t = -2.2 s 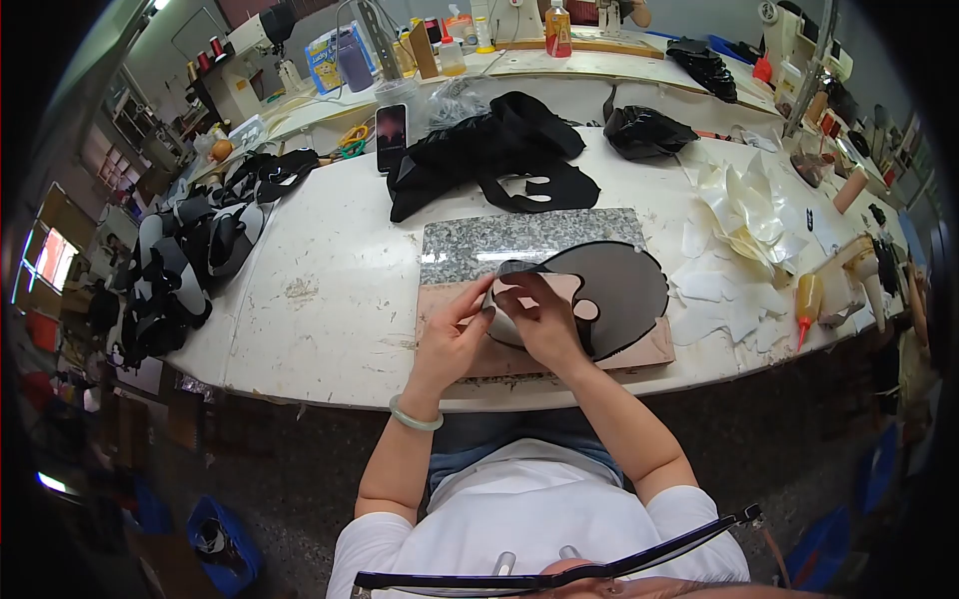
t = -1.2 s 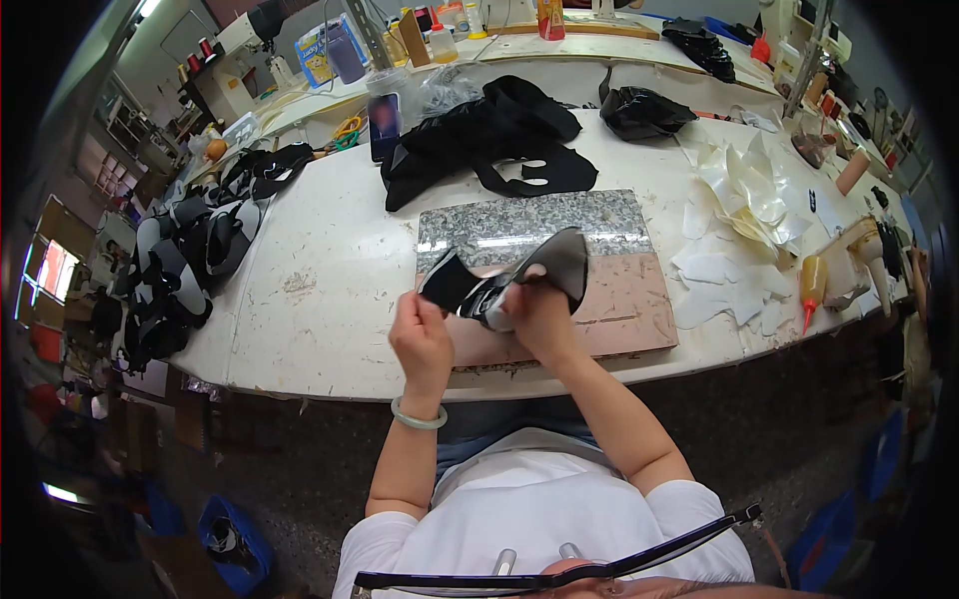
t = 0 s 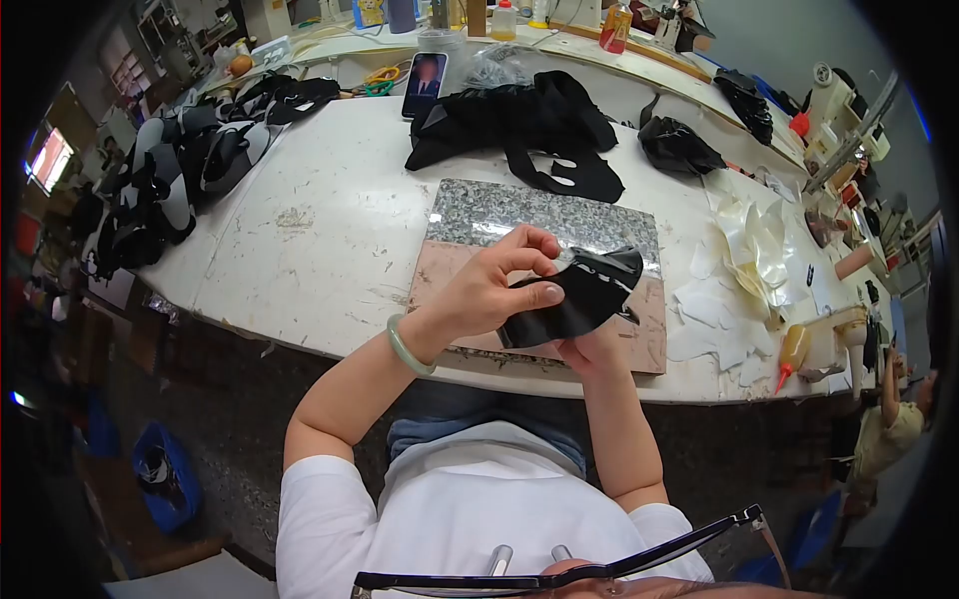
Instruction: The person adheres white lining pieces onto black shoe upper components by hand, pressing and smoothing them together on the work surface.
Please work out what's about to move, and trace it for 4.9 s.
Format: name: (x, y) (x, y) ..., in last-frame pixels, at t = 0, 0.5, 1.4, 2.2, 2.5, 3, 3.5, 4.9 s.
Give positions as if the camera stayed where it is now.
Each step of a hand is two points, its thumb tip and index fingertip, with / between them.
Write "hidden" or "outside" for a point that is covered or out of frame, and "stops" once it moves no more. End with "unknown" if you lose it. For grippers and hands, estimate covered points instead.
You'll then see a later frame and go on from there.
glossy black shoe upper with grey inside: (577, 297) (557, 290) (560, 282) (551, 288) (552, 292) (536, 291) (540, 260) (545, 264)
left hand: (558, 298)/(555, 285) (527, 298)/(534, 276) (516, 306)/(515, 293) (517, 321)/(515, 325) (522, 327)/(518, 328) (513, 327)/(522, 318) (539, 333)/(540, 310) (528, 296)/(536, 305)
right hand: (565, 287)/(545, 277) (570, 282)/(548, 295) (546, 301)/(555, 279) (553, 296)/(543, 295) (572, 288)/(552, 302) (534, 310)/(524, 291) (546, 347)/(584, 247) (563, 267)/(561, 272)

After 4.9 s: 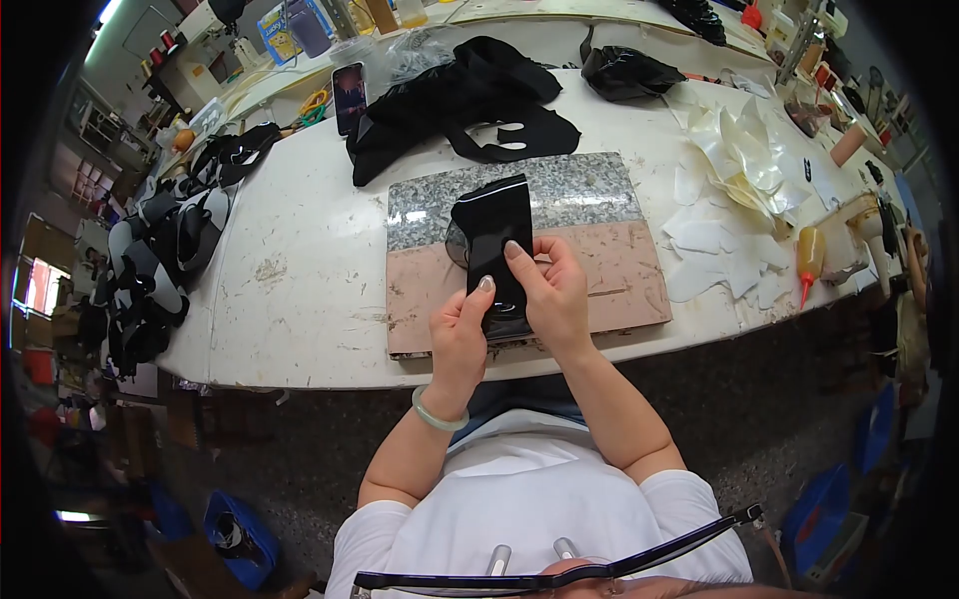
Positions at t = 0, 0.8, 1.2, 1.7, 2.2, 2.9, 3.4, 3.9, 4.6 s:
glossy black shoe upper with grey inside: (494, 247) (509, 238) (482, 202) (484, 221) (501, 218) (487, 170) (513, 240) (514, 207) (477, 269)
left hand: (485, 286)/(497, 292) (481, 256)/(503, 267) (477, 242)/(482, 244) (469, 230)/(483, 244) (486, 229)/(507, 225) (507, 268)/(512, 238) (498, 262)/(512, 260) (513, 289)/(517, 273) (492, 294)/(499, 283)
right hand: (514, 245)/(518, 249) (518, 273)/(509, 245) (498, 251)/(495, 217) (497, 240)/(492, 217) (534, 196)/(519, 174) (543, 256)/(532, 195) (561, 247)/(540, 225) (548, 298)/(545, 258) (507, 319)/(506, 309)

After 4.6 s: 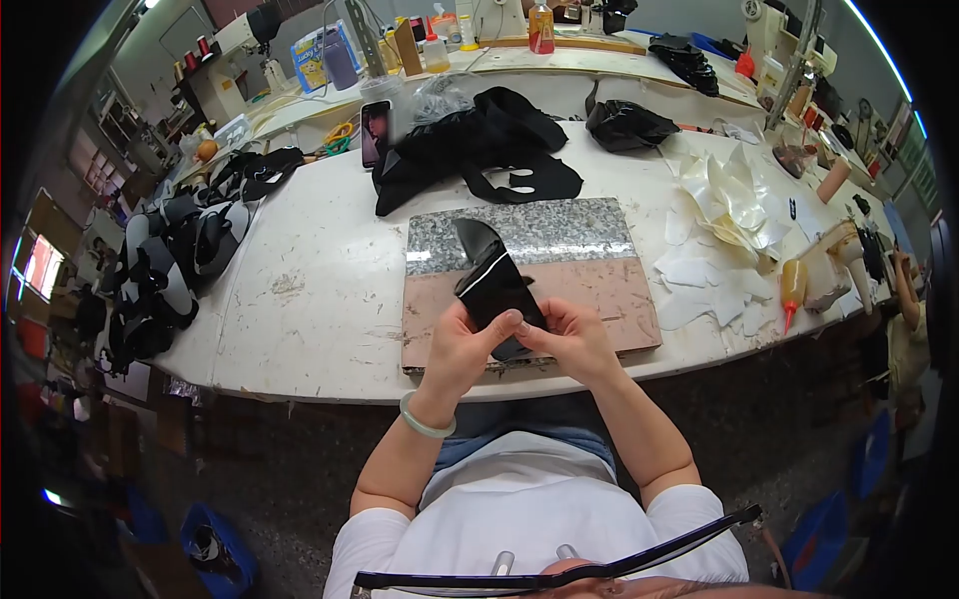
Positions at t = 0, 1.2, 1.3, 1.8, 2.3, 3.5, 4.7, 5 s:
glossy black shoe upper with grey inside: (496, 285) (539, 272) (558, 239) (508, 317) (498, 263) (435, 172) (430, 148) (446, 135)
left hand: (509, 304)/(514, 297) (506, 268)/(511, 268) (519, 289)/(512, 279) (505, 387)/(501, 377) (429, 298)/(406, 244) (437, 191)/(431, 165) (442, 185)/(437, 155) (454, 190)/(445, 155)
right hand: (519, 328)/(517, 322) (569, 263)/(563, 227) (574, 280)/(568, 239) (526, 401)/(531, 384) (545, 300)/(543, 290) (459, 190)/(454, 161) (457, 174)/(451, 144) (482, 176)/(495, 137)

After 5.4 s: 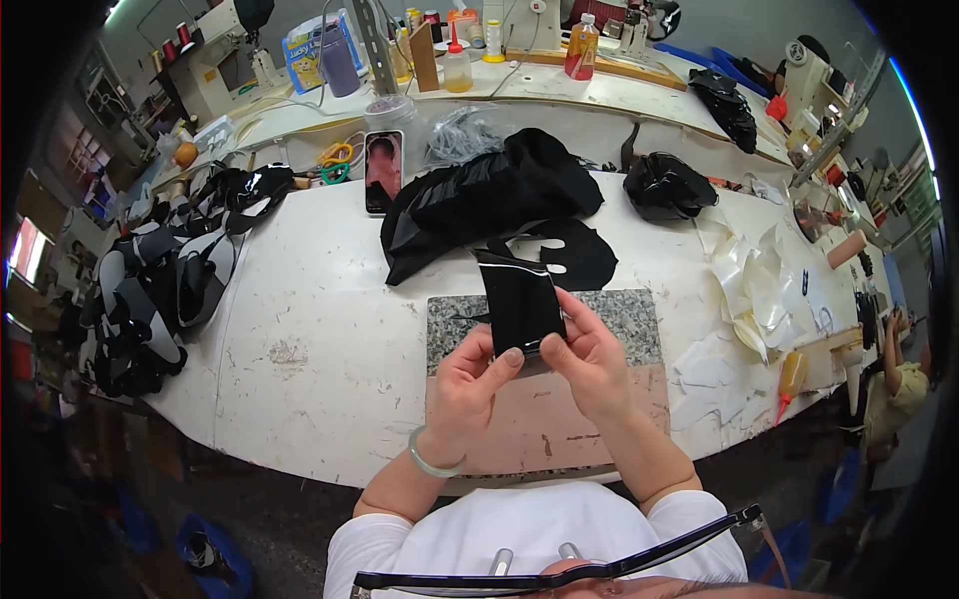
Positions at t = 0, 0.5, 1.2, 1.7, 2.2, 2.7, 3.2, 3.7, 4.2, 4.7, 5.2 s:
glossy black shoe upper with grey inside: (520, 305) (521, 309) (494, 313) (510, 328) (541, 364) (535, 359) (536, 358) (550, 382) (552, 389) (578, 392) (537, 391)
left hand: (515, 354)/(519, 349) (507, 340)/(519, 329) (493, 359)/(506, 330) (513, 372)/(537, 348) (536, 415)/(545, 395) (565, 434)/(568, 406) (548, 415)/(551, 384) (498, 428)/(503, 421) (478, 383)/(492, 378) (566, 380)/(600, 366) (527, 393)/(549, 376)
right hand: (540, 346)/(550, 291) (540, 324)/(534, 291) (538, 330)/(529, 297) (542, 364)/(542, 331) (601, 351)/(593, 305) (584, 423)/(607, 372) (574, 430)/(577, 420) (597, 414)/(594, 401) (599, 410)/(589, 392) (743, 310)/(761, 294) (794, 289)/(793, 291)

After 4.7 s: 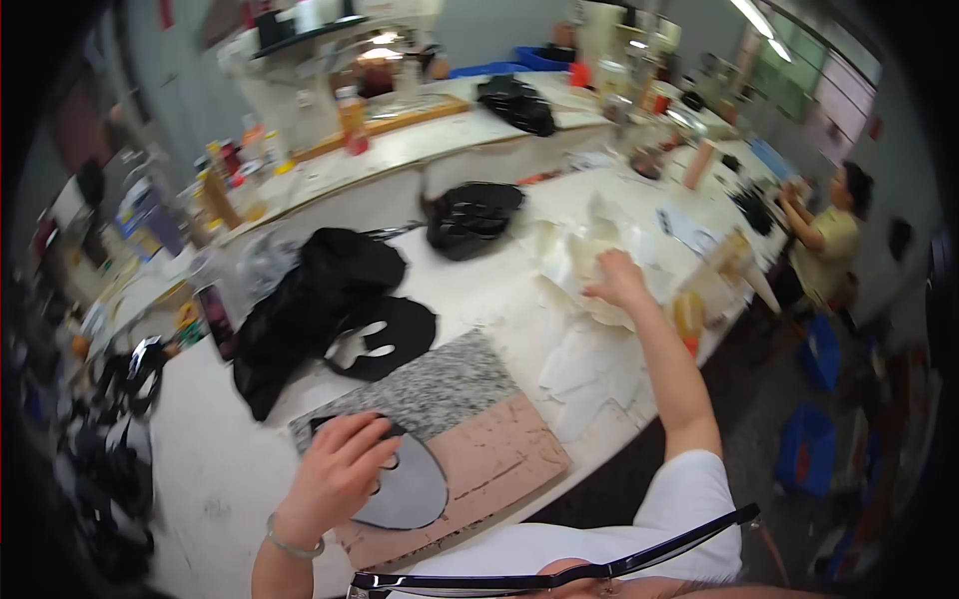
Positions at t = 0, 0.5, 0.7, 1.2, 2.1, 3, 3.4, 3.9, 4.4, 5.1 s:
white half-moon lining piece: hidden hidden hidden hidden (721, 214) (403, 334) (349, 446) (271, 476) (395, 491) (406, 498)
cream backing paper piece: hidden hidden hidden hidden hidden (484, 358) (509, 342) (535, 390) (495, 333) (507, 338)
crumpled cream adhesive sheet pile: (596, 267) (603, 254) (616, 245) (616, 259) (618, 266) (599, 266) stops
left hand: (374, 466)/(394, 445) (350, 487)/(352, 469) (357, 485)/(361, 471) (405, 482)/(409, 464) (598, 272)/(600, 266) (402, 367)/(401, 362) (352, 471)/(354, 466) (286, 520)/(286, 520) (382, 523)/(387, 508) (389, 510)/(370, 499)
right hand: (590, 293)/(603, 267) (636, 242)/(638, 244) (673, 217)/(665, 220) (662, 196)/(667, 200) (748, 213)/(741, 208) (576, 313)/(575, 304) (511, 388)/(495, 378) (530, 396)/(521, 378) (479, 367)/(473, 335) (423, 479)/(428, 463)

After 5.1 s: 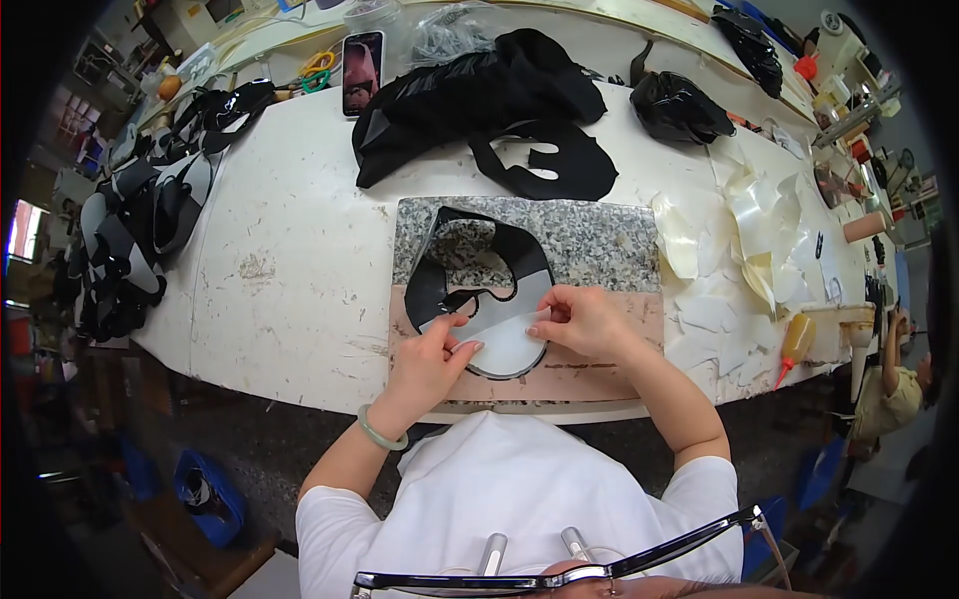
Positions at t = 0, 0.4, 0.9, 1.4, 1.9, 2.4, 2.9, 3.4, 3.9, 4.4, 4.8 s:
glossy black shoe upper with grey inside: (479, 294) (479, 294) (479, 294) (479, 297) (458, 333) (376, 249) (492, 230) (527, 258) (615, 276) (645, 276) (632, 272)
white half-moon lining piece: (503, 341) (503, 343) (503, 342) (482, 349) (509, 339) hidden hidden hidden hidden hidden hidden
black fabric cutout piece: (556, 160) (556, 160) (556, 160) (556, 160) (563, 161) (589, 124) hidden hidden hidden hidden hidden
left hand: (477, 347)/(463, 324) (475, 344)/(461, 324) (465, 345)/(458, 334) (464, 234)/(469, 202) (357, 309)/(389, 303) (348, 293)/(352, 290) (417, 261)/(448, 243) (483, 283)/(502, 298) (569, 279)/(587, 275) (608, 279)/(622, 292) (601, 313)/(611, 301)
right hand: (534, 330)/(546, 315) (531, 332)/(542, 315) (543, 305)/(554, 287) (484, 315)/(481, 296) (463, 154)/(475, 123) (555, 155)/(554, 143) (522, 277)/(511, 255) (562, 339)/(551, 286) (628, 338)/(645, 271) (644, 328)/(668, 271) (631, 331)/(653, 277)

